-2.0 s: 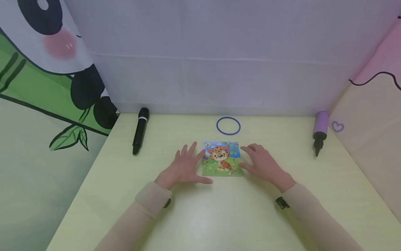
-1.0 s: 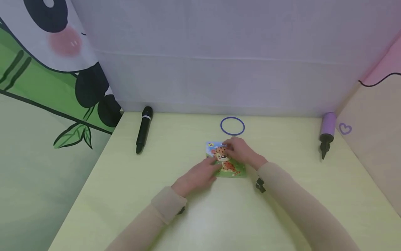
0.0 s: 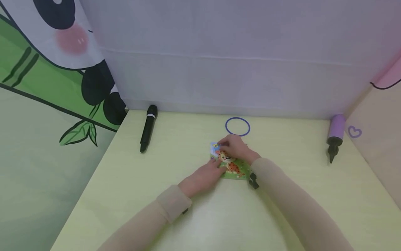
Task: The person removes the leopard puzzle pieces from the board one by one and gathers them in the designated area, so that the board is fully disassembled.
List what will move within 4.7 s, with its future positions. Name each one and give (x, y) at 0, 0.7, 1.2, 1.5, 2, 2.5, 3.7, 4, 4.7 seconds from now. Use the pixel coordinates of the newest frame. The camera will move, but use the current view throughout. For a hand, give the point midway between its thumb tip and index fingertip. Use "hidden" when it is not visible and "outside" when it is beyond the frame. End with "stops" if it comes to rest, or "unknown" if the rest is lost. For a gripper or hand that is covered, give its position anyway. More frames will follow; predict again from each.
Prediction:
puzzle piece with sky and leopard ear: (217, 149) (217, 148) (217, 149) (217, 149) (217, 149) (217, 148) (220, 147) (228, 148) (254, 151)
right hand: (213, 146) (210, 146) (210, 146) (210, 145) (211, 144) (210, 143) (213, 141) (221, 142) (248, 144)

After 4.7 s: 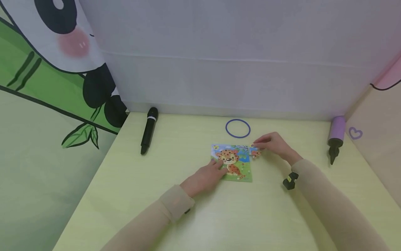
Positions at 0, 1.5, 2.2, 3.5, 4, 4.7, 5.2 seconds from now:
right hand: (248, 144) (246, 146) (223, 148) (219, 147) (219, 147) (220, 144) (221, 144)

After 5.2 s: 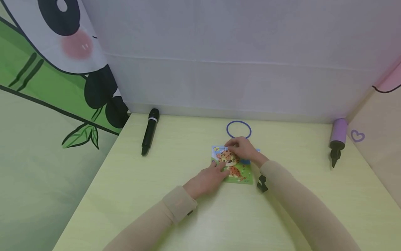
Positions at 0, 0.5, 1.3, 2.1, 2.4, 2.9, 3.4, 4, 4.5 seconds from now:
puzzle piece with leopard forehead: (230, 152) (230, 152) (237, 150) (265, 151) (270, 153) (269, 154) (268, 155) (268, 154) (273, 156)
left hand: (218, 175) (218, 175) (218, 176) (217, 176) (219, 178) (222, 180) stops
right hand: (221, 147) (221, 147) (229, 143) (255, 145) (260, 148) (260, 149) (261, 149) (259, 148) (255, 147)

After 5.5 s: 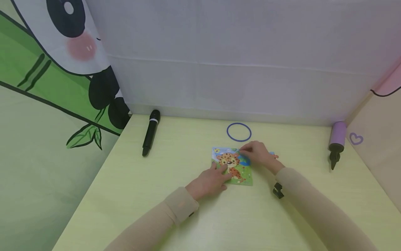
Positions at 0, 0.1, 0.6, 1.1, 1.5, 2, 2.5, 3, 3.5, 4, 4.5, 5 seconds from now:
left hand: (225, 180) (225, 180) (225, 180) (227, 177) (227, 177) (227, 177) (229, 176) (232, 173) stops

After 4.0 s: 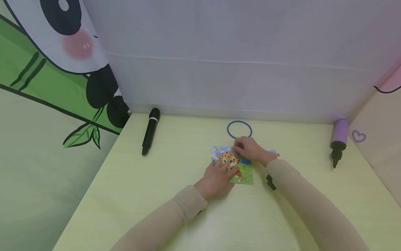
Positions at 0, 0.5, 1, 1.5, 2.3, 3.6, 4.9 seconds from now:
blue and green corner puzzle piece: (243, 156) (244, 154) (245, 153) (247, 154) (278, 157) (288, 156) (289, 150)
right hand: (228, 149) (229, 147) (231, 146) (235, 146) (268, 149) (275, 149) (234, 147)

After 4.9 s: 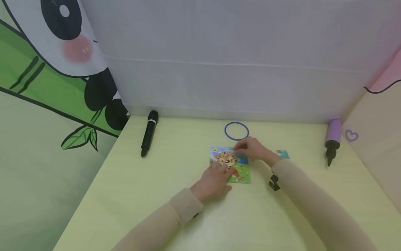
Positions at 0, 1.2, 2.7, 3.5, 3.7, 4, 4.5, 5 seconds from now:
puzzle piece with grass and leopard cheek: (218, 160) (218, 160) (217, 161) (227, 159) (236, 158) (247, 159) (257, 165) (257, 167)
left hand: (228, 177) (223, 181) (221, 184) stops
right hand: (229, 151) (211, 156) (209, 158) (220, 151) (227, 151) (237, 152) (246, 160) (247, 161)

